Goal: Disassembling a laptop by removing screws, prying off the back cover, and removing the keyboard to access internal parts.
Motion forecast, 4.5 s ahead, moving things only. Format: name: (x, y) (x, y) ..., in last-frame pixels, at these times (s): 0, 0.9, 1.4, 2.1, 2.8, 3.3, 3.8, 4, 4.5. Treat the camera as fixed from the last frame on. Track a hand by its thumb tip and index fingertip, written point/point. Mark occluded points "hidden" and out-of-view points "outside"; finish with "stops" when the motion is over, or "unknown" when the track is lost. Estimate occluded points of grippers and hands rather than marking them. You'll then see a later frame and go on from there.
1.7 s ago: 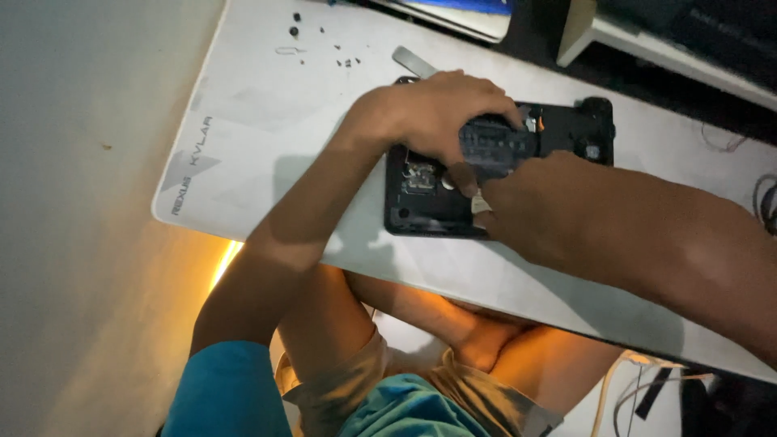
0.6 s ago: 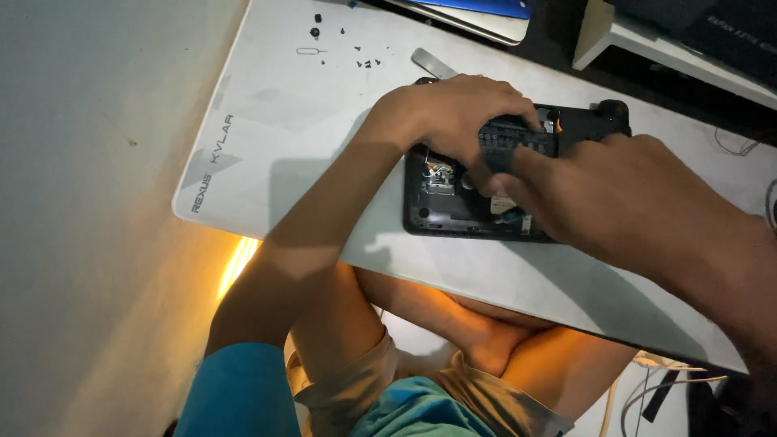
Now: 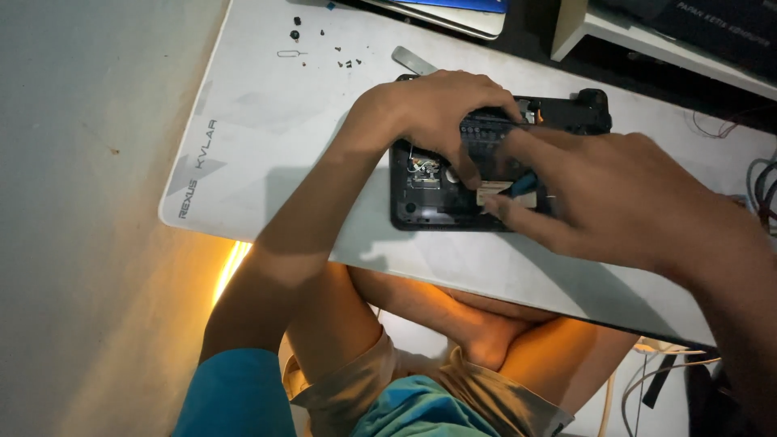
blue and black netbook laptop: (500, 158) (502, 156) (502, 158) (504, 163) (523, 179) stops
blue and black screwdriver: (522, 187) (524, 185) (523, 187) (504, 209) (536, 223) (548, 226) (656, 136) (663, 135) (631, 150)
left hand: (461, 188)/(510, 122) (462, 187)/(512, 120) (464, 192)/(513, 125) (464, 187)/(504, 136) (482, 229)/(492, 218) (496, 226)/(495, 210) (493, 204)/(493, 176) (493, 203)/(488, 185) (343, 63)/(335, 53)
right hand: (500, 205)/(525, 172) (495, 200)/(531, 178) (507, 209)/(528, 174) (527, 199)/(517, 167) (552, 245)/(539, 209) (573, 240)/(570, 223) (671, 132)/(671, 123) (682, 131)/(681, 125) (652, 151)/(656, 142)

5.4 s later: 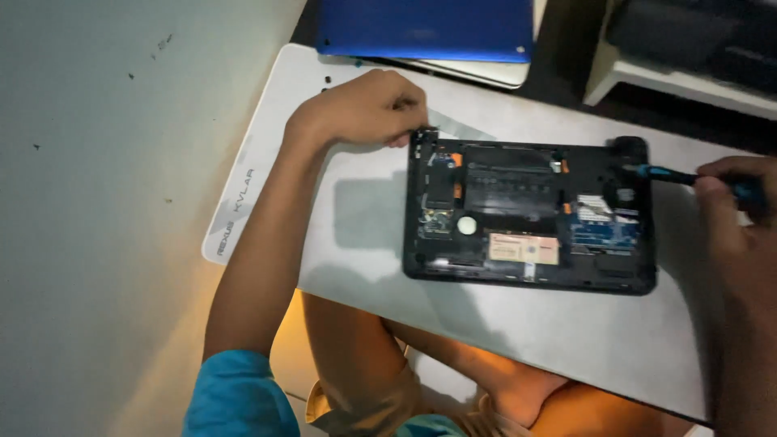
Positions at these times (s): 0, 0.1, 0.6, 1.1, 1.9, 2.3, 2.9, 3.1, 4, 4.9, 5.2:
blue and black screwdriver: (690, 180) (697, 184) (703, 175) (708, 167) (669, 187) (660, 179) (664, 169) stops
left hand: (414, 123)/(407, 142) (414, 119)/(423, 135) (412, 146)/(419, 137) (499, 179)/(478, 153) (515, 229)/(534, 150) (511, 232)/(535, 145) (510, 311)/(582, 172) (498, 292)/(579, 186) (533, 223)/(552, 148) (494, 299)/(540, 167) (475, 135)/(473, 126)

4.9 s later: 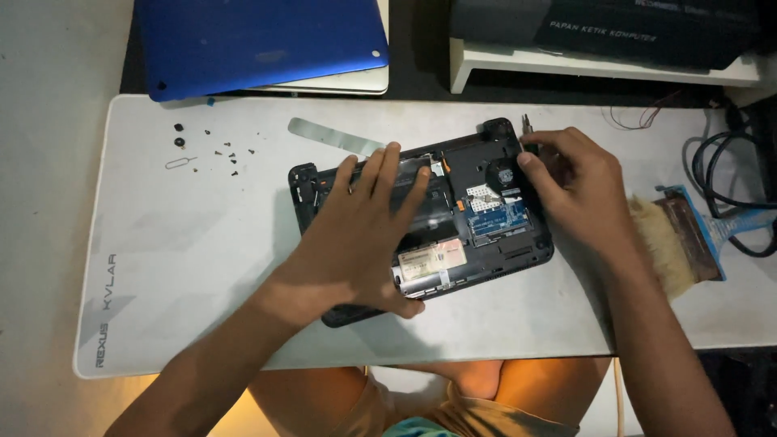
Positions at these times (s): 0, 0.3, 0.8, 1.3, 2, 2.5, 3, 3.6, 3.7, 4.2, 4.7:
blue and black screwdriver: (531, 143) (534, 143) (540, 144) (545, 144) (602, 56) (593, 100) (581, 102) (571, 99) (571, 104) (585, 102) (551, 146)
left hand: (415, 311)/(421, 171) (343, 157)/(341, 145) (264, 157)/(286, 156) (271, 168)/(280, 170) (521, 158)/(504, 123) (519, 177)/(521, 124) (515, 174)/(518, 126) (514, 174)/(514, 127) (516, 176)/(516, 127) (520, 172)/(514, 119) (442, 300)/(490, 169)
right hand: (527, 161)/(523, 143) (522, 155)/(511, 126) (530, 136)/(519, 120) (545, 168)/(555, 132) (594, 64)/(610, 39) (600, 55)/(617, 78) (576, 65)/(597, 76) (572, 100)/(578, 66) (558, 80)/(585, 72) (583, 76)/(593, 60) (532, 115)/(543, 100)

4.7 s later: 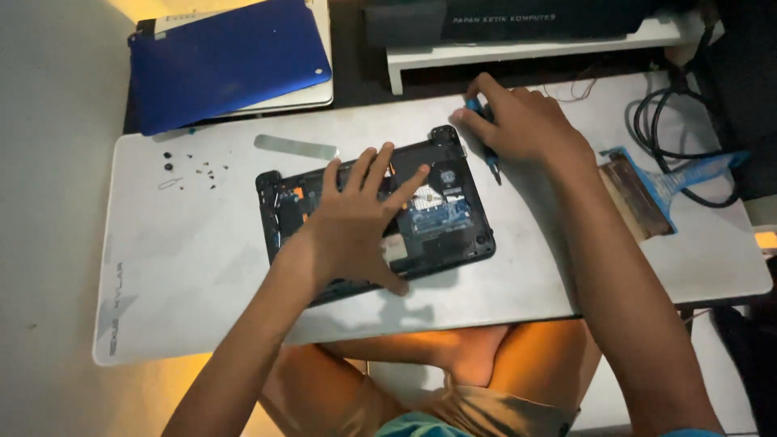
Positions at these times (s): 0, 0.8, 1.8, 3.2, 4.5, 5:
blue and black netbook laptop: (376, 218) (388, 204) (295, 147) (387, 229) (413, 207) (419, 215)
blue and black screwdriver: (484, 140) (492, 154) hidden (482, 148) stops
left hand: (399, 293)/(421, 167) (418, 207)/(421, 152) (264, 60)/(274, 104) (344, 265)/(350, 238) (375, 257)/(352, 229) (380, 279)/(366, 260)
right hand: (460, 114)/(473, 100) (469, 95)/(466, 100) (451, 80)/(416, 99) (385, 257)/(375, 168) (510, 27)/(517, 16) (507, 18)/(506, 13)

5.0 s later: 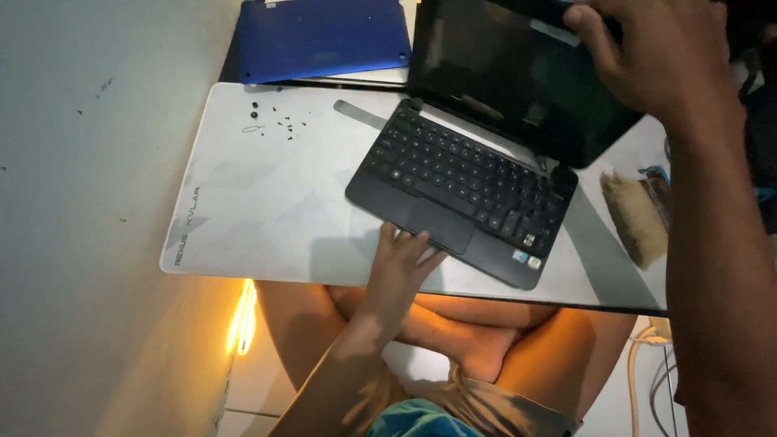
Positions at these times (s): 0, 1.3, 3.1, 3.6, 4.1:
blue and black netbook laptop: (471, 182) (432, 179) (442, 182) (437, 176) (494, 191)
left hand: (420, 241)/(409, 223) (472, 140)/(456, 130) (405, 153)/(404, 136) (441, 143)/(443, 120) (333, 105)/(345, 80)
right hand: (587, 17)/(586, 13) (572, 98)/(579, 100) (556, 87)/(549, 81) unknown

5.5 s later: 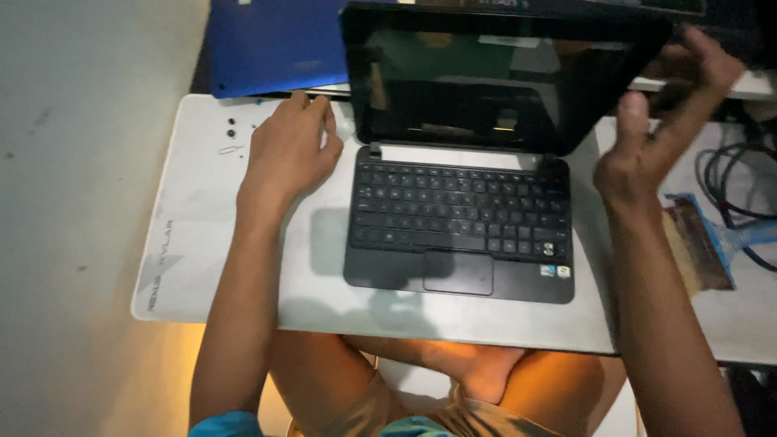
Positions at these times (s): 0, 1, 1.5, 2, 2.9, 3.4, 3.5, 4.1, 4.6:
flat metal pry tool: hidden (432, 156) (516, 148) (547, 148) (564, 139) (570, 115) (570, 116) (567, 117) (560, 117)
left hand: (324, 137)/(321, 128) (444, 178)/(444, 148) (461, 202)/(459, 162) (509, 190)/(507, 152) (503, 188)/(502, 158) (506, 191)/(504, 157) (509, 192)/(506, 156) (488, 187)/(485, 161) (476, 180)/(474, 162)
right hand: (614, 98)/(682, 41) (474, 176)/(464, 164) (525, 164)/(521, 160) (557, 177)/(548, 162) (548, 163)/(553, 162) (550, 149)/(557, 159) (554, 149)/(558, 159) (552, 152)/(551, 149) (548, 138)/(557, 143)

